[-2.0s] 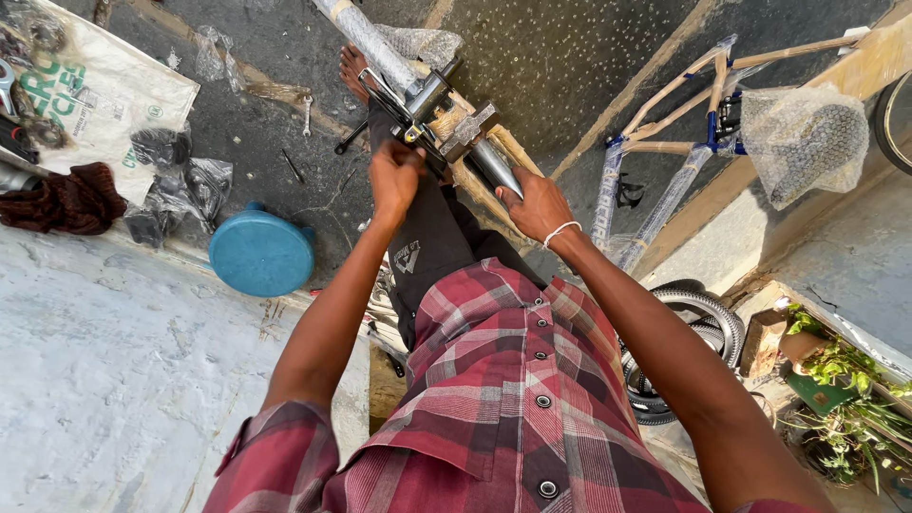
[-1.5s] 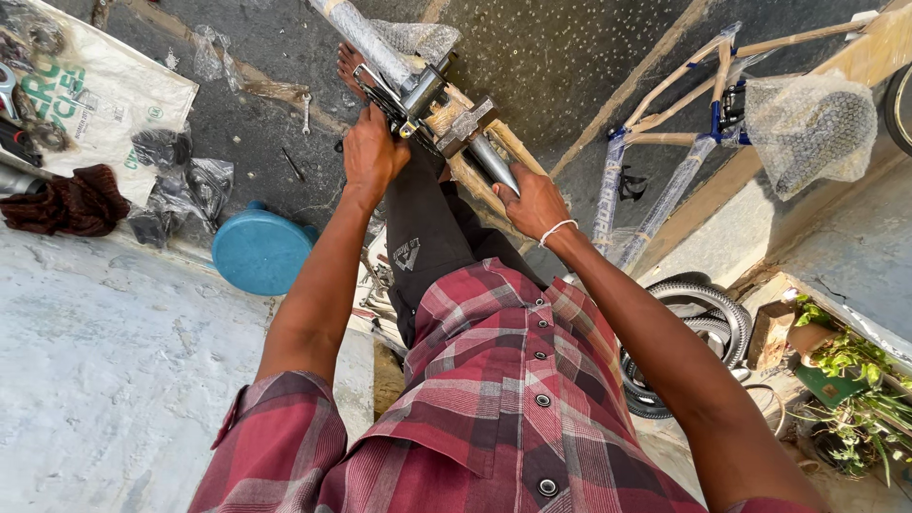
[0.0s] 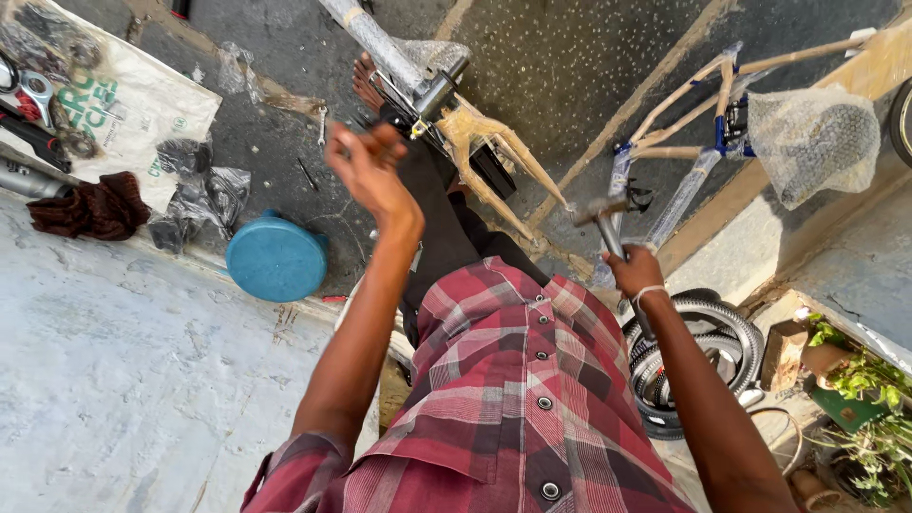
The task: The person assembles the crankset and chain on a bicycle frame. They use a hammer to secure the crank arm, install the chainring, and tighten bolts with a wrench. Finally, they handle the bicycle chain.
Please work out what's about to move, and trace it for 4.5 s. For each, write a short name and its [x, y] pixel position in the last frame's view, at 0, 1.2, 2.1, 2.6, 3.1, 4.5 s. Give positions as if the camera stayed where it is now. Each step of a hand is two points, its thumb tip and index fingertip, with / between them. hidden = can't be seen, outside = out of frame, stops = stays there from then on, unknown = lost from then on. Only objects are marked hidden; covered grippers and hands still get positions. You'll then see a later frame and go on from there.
steel hammer: [610, 237] [580, 254] [498, 270] [445, 175] [424, 140] [432, 145]
black chainring with crank arm: [399, 108] [451, 128] [524, 79] stops
left hand: [347, 135]/[351, 126] [440, 145]/[454, 162] [405, 295]/[382, 296] [299, 187]/[307, 168] [327, 128]/[335, 111] [687, 60]/[688, 66]
right hand: [602, 251]/[610, 262] [567, 264]/[572, 274] [491, 300]/[494, 299] [441, 204]/[450, 205] [428, 193]/[438, 182] [628, 221]/[629, 221]

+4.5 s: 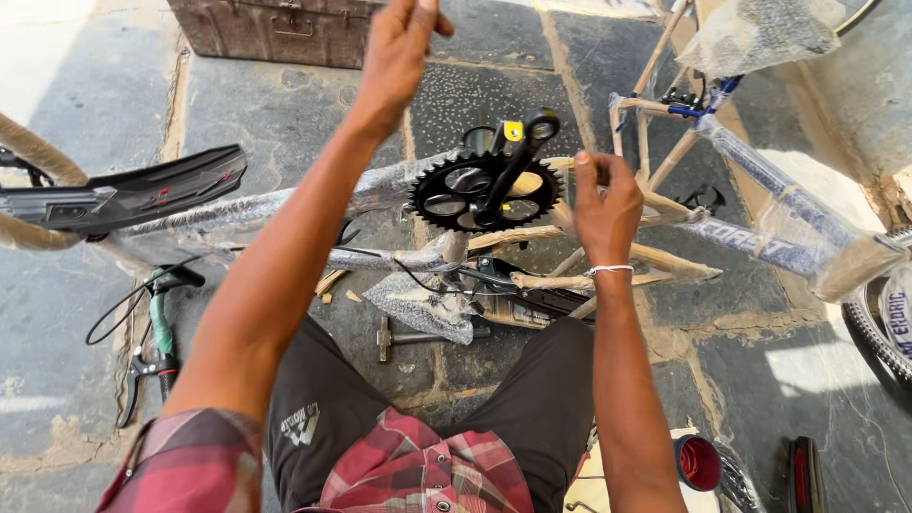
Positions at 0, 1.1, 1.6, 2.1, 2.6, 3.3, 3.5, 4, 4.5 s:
black chainring with crank arm: [484, 192] [484, 192] [469, 192] [466, 195] [482, 196] [488, 206] [489, 208] [499, 208] [525, 223]
plain black crank arm: hidden [445, 126] [453, 134] hidden hidden hidden hidden hidden [487, 122]
left hand: [438, 4]/[449, 9] [443, 124]/[458, 112] [474, 109]/[467, 112] [480, 113]/[471, 113] [490, 112]/[477, 109] [489, 108]/[472, 111] [489, 108]/[471, 112] [488, 103]/[476, 107] [484, 90]/[468, 116]
right hand: [590, 156]/[596, 162] [564, 156]/[576, 163] stops

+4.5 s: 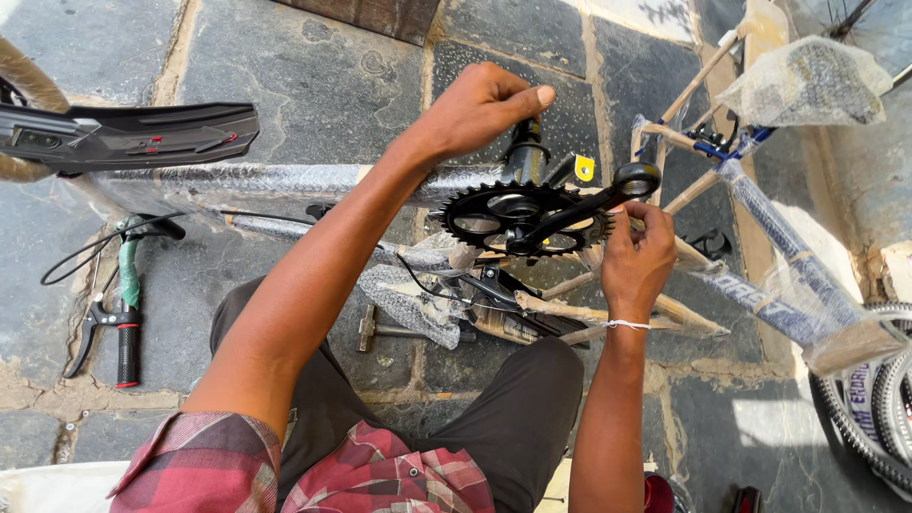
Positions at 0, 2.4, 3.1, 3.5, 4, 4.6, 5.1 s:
silver cotter pin: hidden hidden [371, 398] [424, 386] [431, 388] [425, 396] [434, 385]
small metal nut: hidden hidden [376, 395] [388, 395] [401, 396] [415, 396] [413, 384]
left hand: [549, 109]/[519, 130] outside [363, 410]/[364, 395] [407, 364]/[427, 382] [422, 363]/[438, 381] [423, 364]/[440, 374] [419, 356]/[437, 368]

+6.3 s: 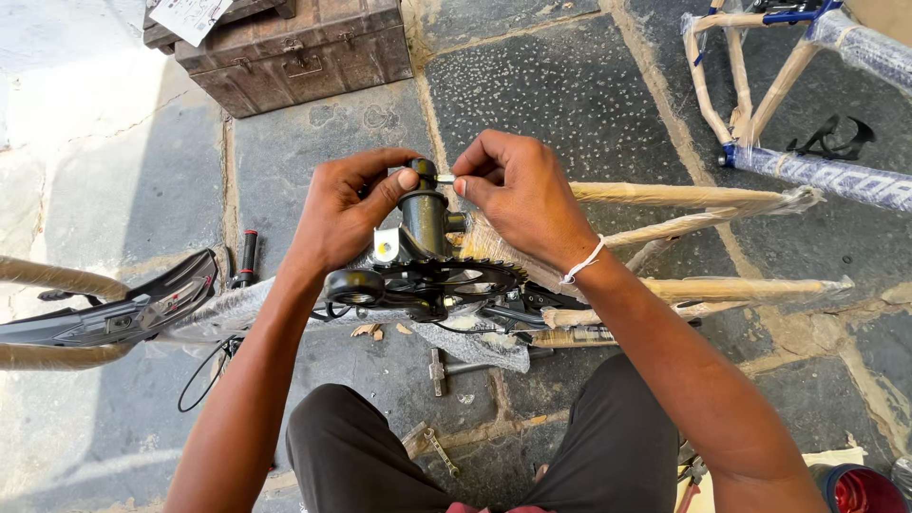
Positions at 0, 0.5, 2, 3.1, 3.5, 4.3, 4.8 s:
steel hammer: [465, 368] [465, 368] [450, 377] [586, 34] outside outside [632, 94]
black chainring with crank arm: [435, 279] [435, 279] [435, 279] [470, 248] [453, 259] [397, 281] [380, 293]
plain black crank arm: [422, 172] [425, 175] hidden [398, 173] stops
silver cotter pin: [446, 178] [444, 184] hidden [370, 170] stops
left hand: [413, 178]/[418, 162] [417, 177]/[422, 164] [509, 279]/[448, 184] [309, 283]/[324, 291] [309, 285]/[322, 293] [306, 291]/[316, 298] [313, 297]/[327, 311]
right hand: [455, 182]/[459, 177] [448, 180]/[451, 174] [449, 384]/[463, 380] [550, 100]/[630, 120] [624, 55]/[703, 59] [628, 56]/[685, 49] [667, 154]/[737, 168]

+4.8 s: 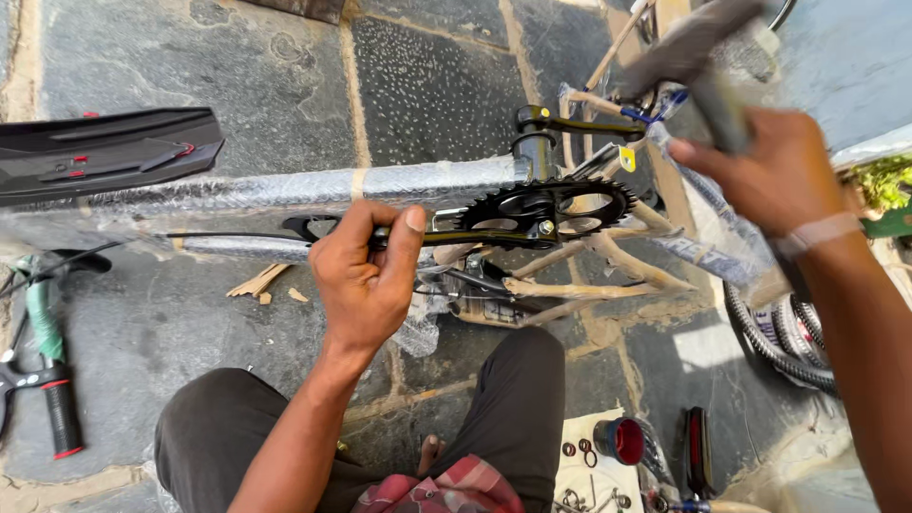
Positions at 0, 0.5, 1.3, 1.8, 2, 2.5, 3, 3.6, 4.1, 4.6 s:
steel hammer: [720, 111] [417, 360] [369, 372] stops
black chainring with crank arm: [547, 211] [529, 237] stops
small metal nut: hidden hidden [375, 297] [385, 298] [389, 298] [386, 304] hidden hidden [554, 129] [557, 132]
left hand: [414, 214]/[407, 233] [424, 270]/[429, 283] [358, 258]/[399, 272] [379, 267]/[416, 282] [384, 274]/[412, 279] [376, 268]/[408, 283] [377, 264]/[407, 280] [389, 275]/[405, 293] [398, 280]/[402, 294] [397, 281]/[402, 296]
right hand: [679, 161]/[711, 180] [423, 383]/[434, 374] [408, 310]/[408, 298] [395, 308]/[396, 301] [403, 305]/[403, 300] [409, 314]/[406, 301] [404, 324]/[392, 306] [599, 122]/[595, 112] [561, 128]/[562, 113] [556, 137]/[561, 119]

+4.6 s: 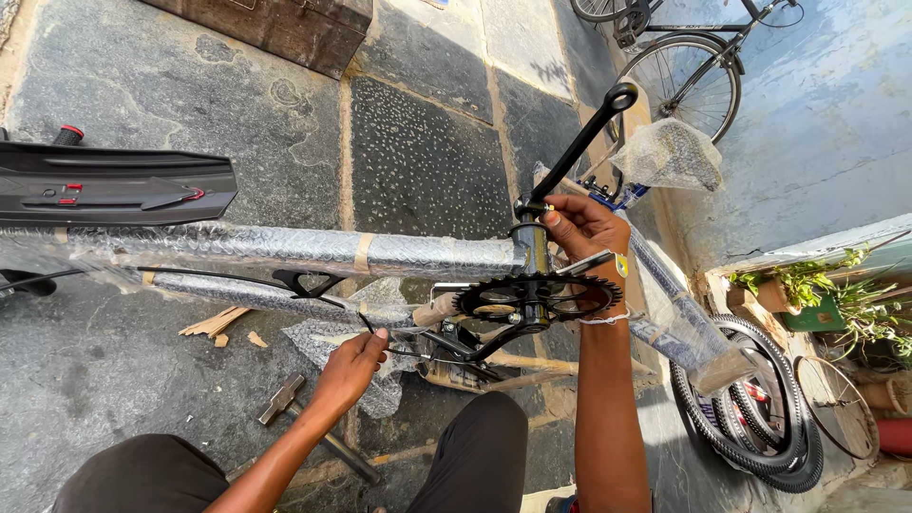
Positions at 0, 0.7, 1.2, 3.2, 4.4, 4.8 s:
small metal nut: [549, 208] [548, 209] [551, 210] hidden hidden [524, 179]
small silver wrench: hidden hidden hidden [316, 512] [409, 430] [638, 228]
left hand: [382, 332]/[383, 347] [385, 333]/[386, 348] [386, 334]/[386, 348] [321, 471]/[339, 455] [297, 311]/[287, 290] [550, 109]/[537, 115]
right hand: [548, 213]/[552, 198] [546, 214]/[551, 199] [547, 217]/[552, 200] [659, 372]/[658, 367] [470, 451]/[462, 448] [669, 247]/[660, 243]

